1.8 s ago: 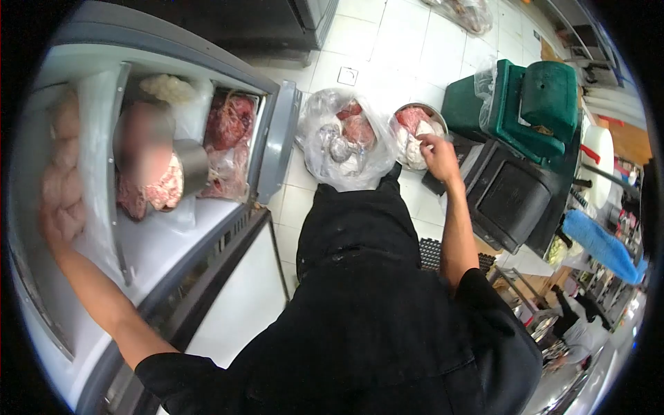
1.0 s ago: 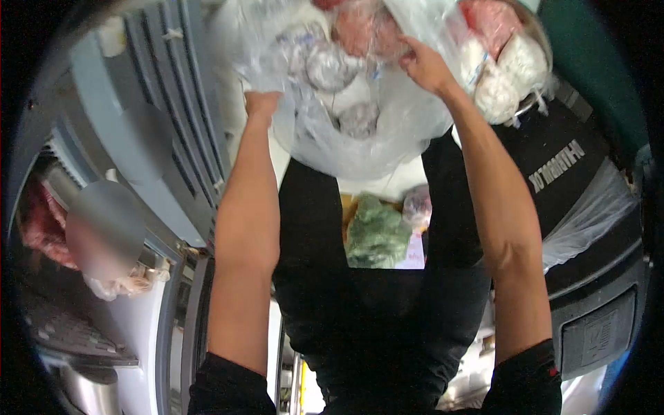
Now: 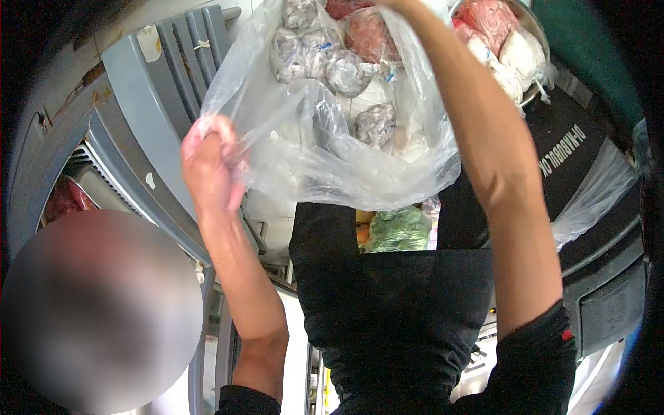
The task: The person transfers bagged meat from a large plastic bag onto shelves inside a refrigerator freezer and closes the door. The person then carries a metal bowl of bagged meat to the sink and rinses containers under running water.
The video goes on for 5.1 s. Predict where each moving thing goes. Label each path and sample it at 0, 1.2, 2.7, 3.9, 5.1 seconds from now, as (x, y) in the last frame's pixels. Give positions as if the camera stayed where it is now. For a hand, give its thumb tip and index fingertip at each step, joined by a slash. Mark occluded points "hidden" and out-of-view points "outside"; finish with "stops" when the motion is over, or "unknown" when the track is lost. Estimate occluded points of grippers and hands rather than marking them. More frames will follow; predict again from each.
small bag of grey meat: (348, 73) (340, 123) hidden hidden hidden
small bag of grey meat: (376, 124) (405, 162) hidden hidden hidden

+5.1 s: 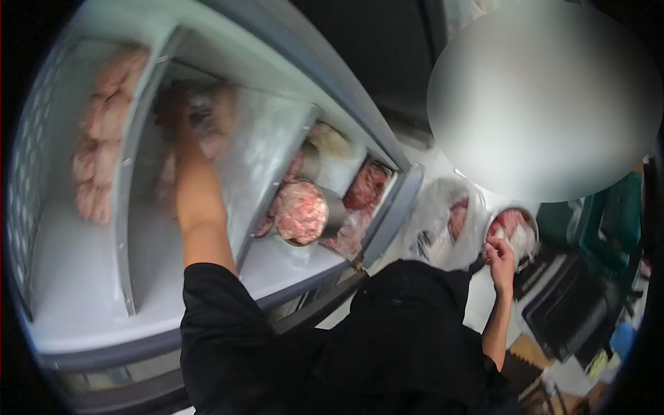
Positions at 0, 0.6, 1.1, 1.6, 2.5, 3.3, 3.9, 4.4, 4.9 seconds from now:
large clear plastic bag: (444, 223) (444, 223) (433, 257) (441, 261) (449, 234) (447, 232) (448, 226) stops
small bag of grey meat: (178, 104) hidden hidden hidden hidden hidden hidden hidden (181, 129)
small bag of grey meat: hidden hidden hidden hidden hidden hidden (418, 224) (450, 259) (362, 254)
small bag of grey meat: (434, 224) (434, 224) (434, 224) (434, 224) (434, 224) (432, 228) (448, 256) (515, 258) (523, 210)
bag of white meat: hidden hidden hidden hidden (466, 248) (512, 236) stops
left hand: (185, 97)/(177, 97) (335, 173)/(328, 163) (445, 275)/(447, 273) (454, 310)/(453, 311) (451, 288)/(456, 282) (438, 241)/(437, 242) (424, 220)/(417, 219) (449, 258)/(446, 247) (347, 287)/(340, 255)
right hand: (487, 244)/(486, 239) (485, 244)/(482, 241) (446, 299)/(444, 301) (446, 254)/(444, 256) (477, 249)/(476, 249) (444, 218)/(442, 215) (452, 252)/(453, 253) (541, 244)/(527, 234) (534, 212)/(507, 204)

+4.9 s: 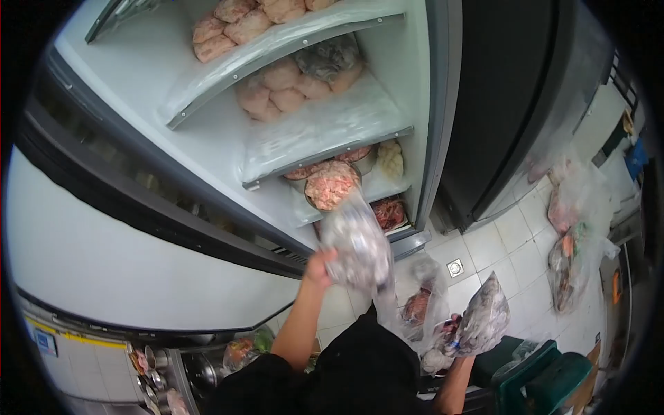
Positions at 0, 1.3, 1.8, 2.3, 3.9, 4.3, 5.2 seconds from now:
large clear plastic bag: (413, 306) (413, 306) (413, 306) (413, 306) hidden (420, 294) (420, 294)
small bag of grey meat: (355, 247) (301, 66) stops
small bag of grey meat: (482, 316) (447, 247) (306, 96) (279, 66) hidden hidden (256, 84)
small bag of grey meat: hidden hidden hidden hidden hidden (424, 277) (365, 204)
left hand: (335, 253)/(345, 231) (404, 185)/(405, 169) (280, 94)/(285, 82) (275, 45)/(271, 35) unknown
right hand: (491, 317)/(476, 299) (469, 263)/(457, 238) (452, 228)/(460, 195) (468, 291)/(469, 288) unknown

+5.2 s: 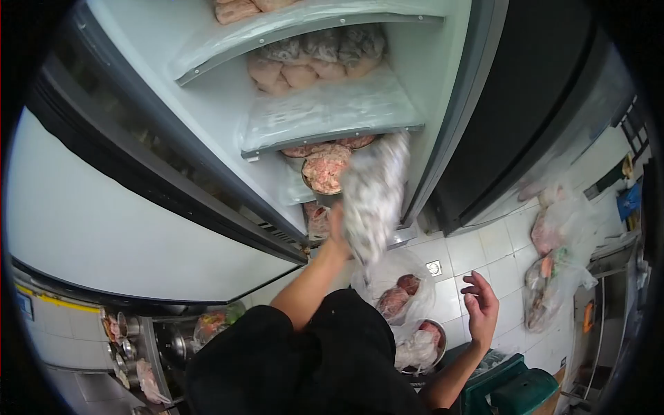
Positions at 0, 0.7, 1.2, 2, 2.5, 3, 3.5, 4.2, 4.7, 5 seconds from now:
small bag of grey meat: (373, 197) (265, 65) hidden hidden hidden hidden hidden hidden hidden hidden
bag of dark red meat: (408, 283) (408, 283) (408, 283) (408, 283) (408, 283) (407, 284) (409, 293) (361, 204) (351, 174) (359, 170)
left hand: (342, 197)/(373, 186) (324, 67)/(324, 66) (362, 97)/(357, 94) (285, 93)/(282, 87) (388, 304)/(390, 304) (377, 302)/(378, 302) (410, 286)/(412, 293) (352, 199)/(352, 195) (350, 169)/(345, 165) (355, 173)/(351, 169)
right hand: (468, 296)/(474, 275) (443, 315)/(454, 303) (445, 323)/(453, 314) (445, 336)/(449, 329) (404, 299)/(406, 297) (409, 288)/(409, 288) (420, 298)/(422, 296) (407, 293)/(416, 287) (406, 301)/(411, 293) (405, 307)/(408, 301)

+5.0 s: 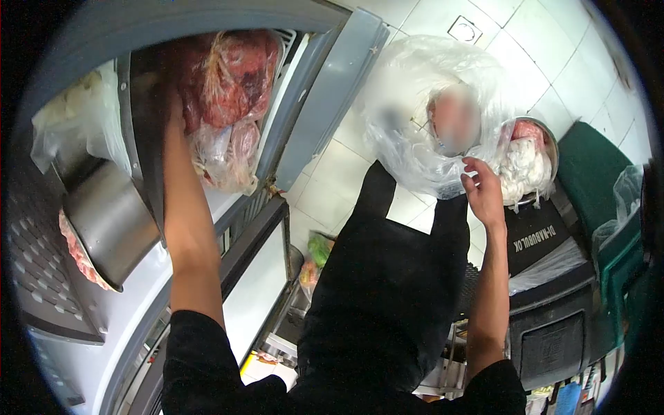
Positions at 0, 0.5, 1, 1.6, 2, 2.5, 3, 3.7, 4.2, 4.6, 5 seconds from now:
large clear plastic bag: (436, 112) (436, 112) (436, 112) (436, 112) (436, 112) (436, 112) (436, 112) (423, 132) (424, 179) (470, 174) (518, 332)
bag of dark red meat: (171, 73) (171, 94) (171, 94) (171, 94) (171, 94) (171, 94) (171, 94) (171, 94) (171, 94) hidden hidden
bag of pink meat: (453, 117) (453, 117) (447, 120) (450, 171) (500, 218) (222, 172) (175, 157) (188, 166) stops
left hand: (181, 74)/(180, 74) (187, 99)/(184, 93) (363, 174)/(362, 166) (403, 193)/(406, 187) (453, 200)/(467, 198) (199, 224)/(213, 182) (177, 188)/(182, 177) (392, 196)/(389, 172) (403, 213)/(398, 178) (464, 408)/(525, 402) unknown
right hand: (468, 178)/(467, 161) (474, 156)/(474, 145) (457, 110)/(459, 109) (461, 198)/(457, 198) (518, 259)/(513, 235) (242, 194)/(231, 167) (362, 153)/(374, 129) (448, 170)/(465, 174) (399, 339)/(405, 330) (480, 325)/(529, 287) unknown

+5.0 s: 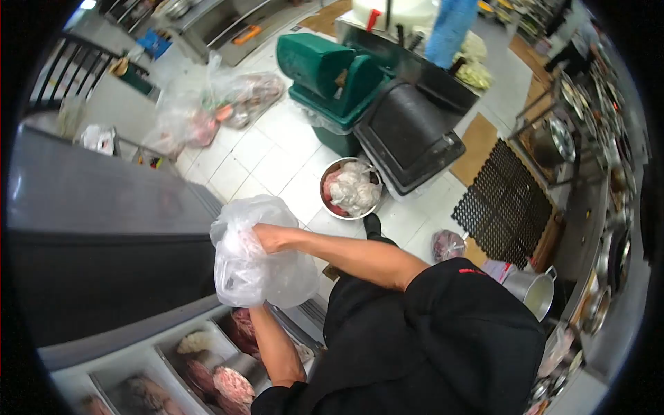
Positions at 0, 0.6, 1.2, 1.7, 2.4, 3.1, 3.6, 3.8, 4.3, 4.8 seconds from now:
large clear plastic bag: (259, 254) (245, 141) (264, 71) (352, 52) hidden hidden hidden hidden hidden hidden
left hand: (254, 258)/(236, 244) (263, 170)/(246, 151) (267, 108)/(256, 95) (236, 184)/(237, 184) (225, 194)/(226, 195) (360, 313)/(363, 312) (382, 346)/(382, 346) (418, 368)/(417, 367) outside outside
right hand: (245, 256)/(238, 249) (272, 186)/(271, 145) (274, 62)/(278, 50) (362, 43)/(364, 45) (343, 47)/(345, 61) (255, 65)/(253, 70) (377, 226)/(375, 226) (399, 233)/(395, 229) (413, 257)/(411, 251) (397, 185)/(393, 184)

